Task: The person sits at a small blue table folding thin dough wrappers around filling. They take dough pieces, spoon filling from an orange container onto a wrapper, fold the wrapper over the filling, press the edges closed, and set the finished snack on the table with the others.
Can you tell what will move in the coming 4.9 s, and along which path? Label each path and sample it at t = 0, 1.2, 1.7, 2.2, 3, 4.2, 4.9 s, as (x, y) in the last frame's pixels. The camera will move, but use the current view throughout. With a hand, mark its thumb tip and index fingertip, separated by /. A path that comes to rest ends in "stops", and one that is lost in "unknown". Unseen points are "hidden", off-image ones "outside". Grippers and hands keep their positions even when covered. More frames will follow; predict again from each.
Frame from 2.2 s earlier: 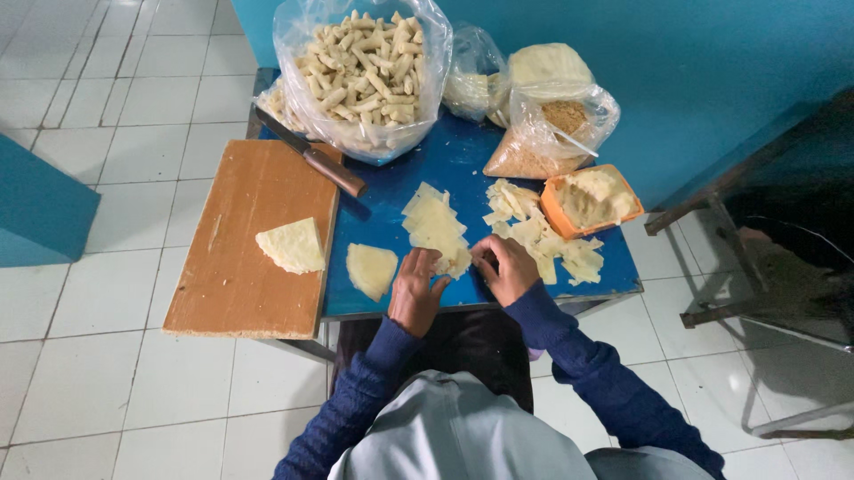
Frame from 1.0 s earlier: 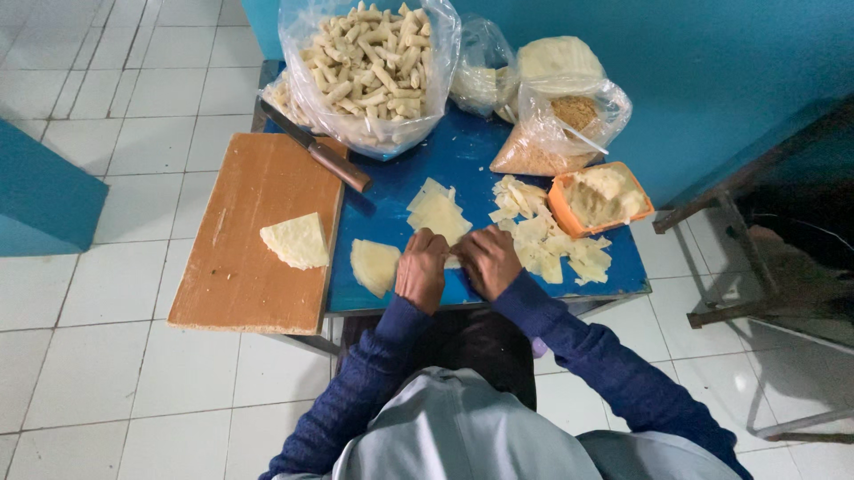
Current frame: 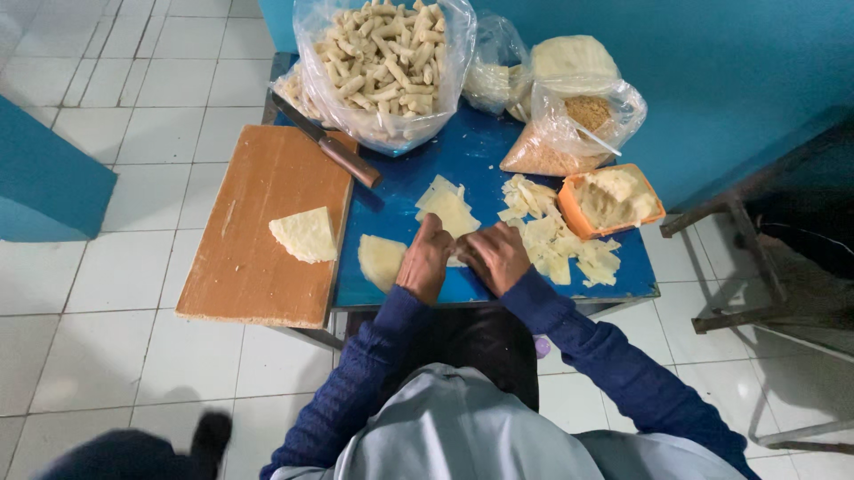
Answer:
white plastic spoon: (592, 137) (592, 137) (588, 137) (584, 137) (602, 135) (471, 254) (613, 125)
thin dough wrapper: (454, 249) (465, 198) hidden hidden hidden hidden hidden
left hand: (451, 248)/(451, 249) (470, 292)/(457, 255) (479, 298)/(474, 254) (460, 284)/(456, 257) (436, 260)/(428, 252) (435, 249)/(433, 238) (448, 270)/(440, 242)
right hand: (463, 255)/(464, 244) (469, 203)/(471, 164) (576, 45)/(570, 29) (603, 148)/(601, 144) (625, 140)/(620, 138) (513, 263)/(498, 250) (641, 141)/(633, 136)

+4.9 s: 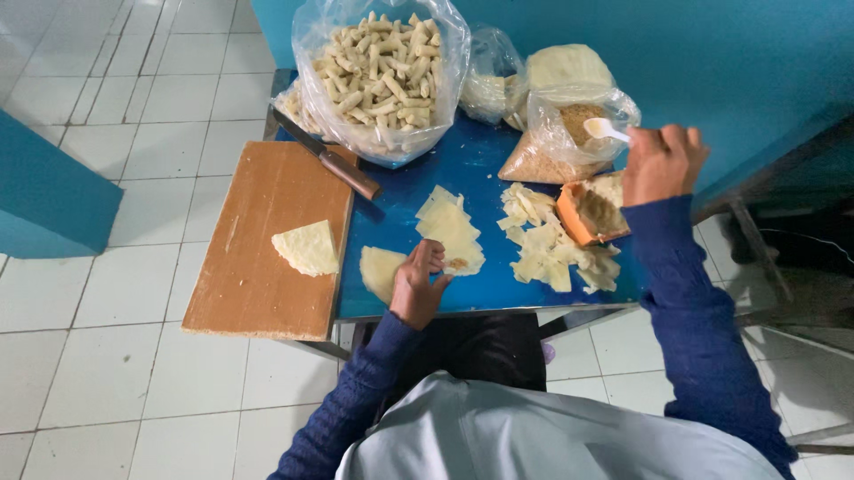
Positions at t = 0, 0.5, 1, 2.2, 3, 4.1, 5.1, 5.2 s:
white plastic spoon: (610, 131) (597, 147) stops
thin dough wrapper: (455, 247) (455, 244) (457, 248) (453, 249) (451, 253) (451, 213) hidden hidden
left hand: (450, 278)/(441, 251) (445, 266)/(441, 248) (440, 263)/(441, 247) (446, 258)/(446, 259) (447, 257)/(446, 257) (456, 284)/(453, 255) (484, 293)/(477, 252) (482, 295)/(476, 254)
right hand: (638, 147)/(630, 141) (486, 263)/(491, 255) (487, 261)/(483, 253) (466, 256)/(465, 251) (457, 263)/(460, 255) (477, 231)/(440, 195) (607, 124)/(612, 125) (611, 143)/(617, 145)

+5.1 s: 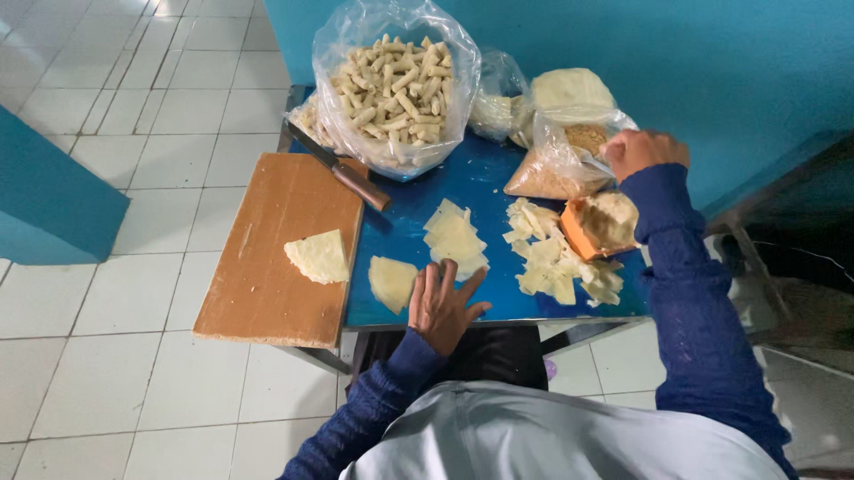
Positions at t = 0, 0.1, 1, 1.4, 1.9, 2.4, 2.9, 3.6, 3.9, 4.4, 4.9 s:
white plastic spoon: (595, 160) (594, 163) (605, 155) (597, 154) (614, 149) (608, 151) (488, 247) (474, 267) (581, 174) (600, 162) (600, 162)
left hand: (489, 306)/(482, 265) (486, 308)/(481, 267) (440, 274)/(426, 262) (434, 270)/(423, 261) (434, 271)/(434, 262) (440, 263)/(440, 257) (442, 267)/(436, 253) (443, 268)/(439, 249) (443, 265)/(446, 248) (449, 284)/(449, 253) (451, 282)/(451, 253)
right hand: (608, 144)/(613, 145) (612, 162)/(618, 164) (623, 157)/(620, 157) (619, 162)/(615, 161) (634, 158)/(631, 153) (627, 161)/(625, 156) (515, 251)/(509, 246) (508, 274)/(492, 265) (608, 190)/(603, 187) (494, 271)/(498, 261) (487, 271)/(489, 259)

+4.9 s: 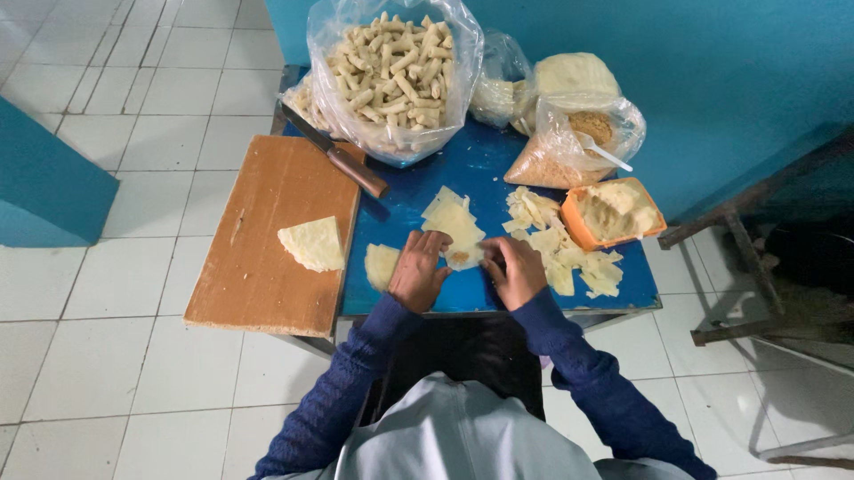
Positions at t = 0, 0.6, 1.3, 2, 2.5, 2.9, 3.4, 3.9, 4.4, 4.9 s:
thin dough wrapper: (460, 245) (459, 252) (458, 244) (454, 244) (457, 246) (451, 248) (455, 244) (452, 243) (457, 241) (462, 225)
left hand: (447, 271)/(448, 242) (449, 272)/(449, 245) (452, 249)/(451, 249) (448, 243)/(451, 244) (448, 241)/(448, 238) (441, 248)/(449, 243) (452, 245)/(447, 243) (440, 252)/(445, 238) (448, 240)/(450, 240) (452, 268)/(454, 248)
right hand: (484, 260)/(486, 248) (479, 260)/(474, 243) (470, 242)/(472, 241) (462, 258)/(464, 247) (470, 263)/(467, 253) (462, 251)/(465, 243) (463, 239)/(464, 237) (457, 245)/(460, 241) (475, 251)/(462, 236) (477, 231)/(449, 202)

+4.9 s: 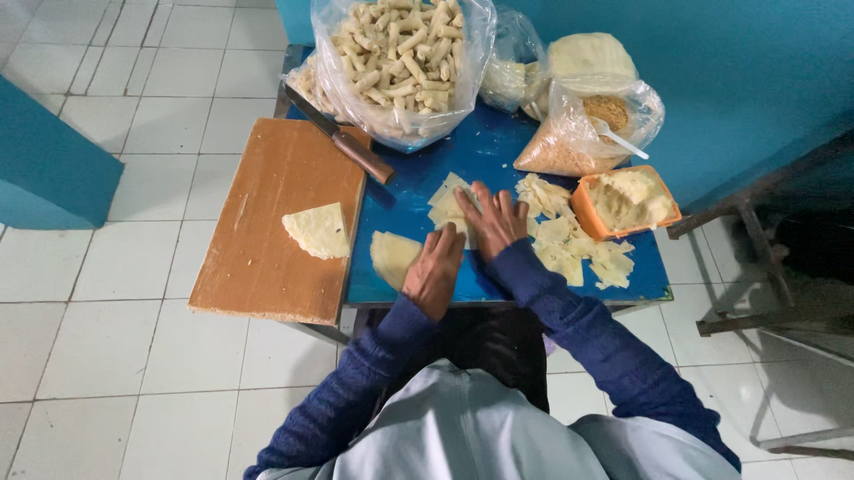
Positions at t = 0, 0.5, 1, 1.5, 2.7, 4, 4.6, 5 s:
white plastic spoon: (617, 137) (617, 137) (615, 139) (613, 141) (630, 127) (563, 175) (613, 134) (613, 134)
thin dough wrapper: (470, 213) (467, 196) hidden hidden hidden hidden hidden hidden
left hand: (458, 256)/(461, 235) (468, 270)/(464, 237) (487, 274)/(478, 236) (480, 278)/(481, 243) (439, 239)/(432, 234) (447, 239)/(447, 214) (443, 234)/(444, 214) (450, 233)/(453, 213)
right hand: (484, 219)/(456, 188) (467, 198)/(465, 155) (541, 2)/outside (630, 144)/(633, 140) (652, 139)/(651, 136) (592, 199)/(589, 190) (492, 239)/(498, 232) (485, 235)/(483, 224)

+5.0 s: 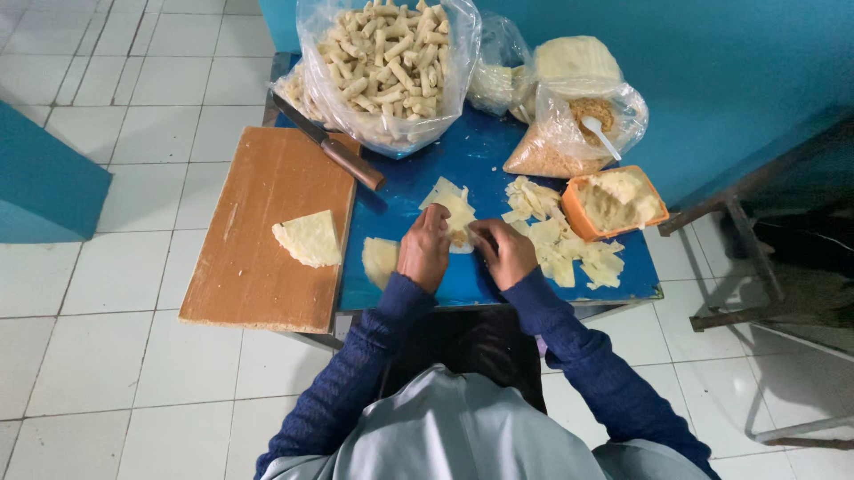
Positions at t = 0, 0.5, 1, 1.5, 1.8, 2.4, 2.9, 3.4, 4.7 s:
thin dough wrapper: (458, 232) (457, 237) (458, 229) (457, 236) (465, 268) (461, 265) (459, 259) (458, 230) hidden
left hand: (443, 236)/(445, 216) (453, 258)/(452, 228) (445, 221)/(452, 217) (455, 238)/(451, 237) (461, 268)/(455, 268) (455, 259)/(457, 262) (456, 268)/(454, 250) (437, 263)/(447, 239) (433, 232)/(426, 219)
right hand: (477, 237)/(476, 227) (475, 244)/(471, 237) (468, 222)/(467, 218) (462, 239)/(464, 234) (474, 279)/(474, 268) (468, 270)/(469, 261) (482, 273)/(467, 256) (466, 253)/(450, 221) (610, 140)/(606, 135)

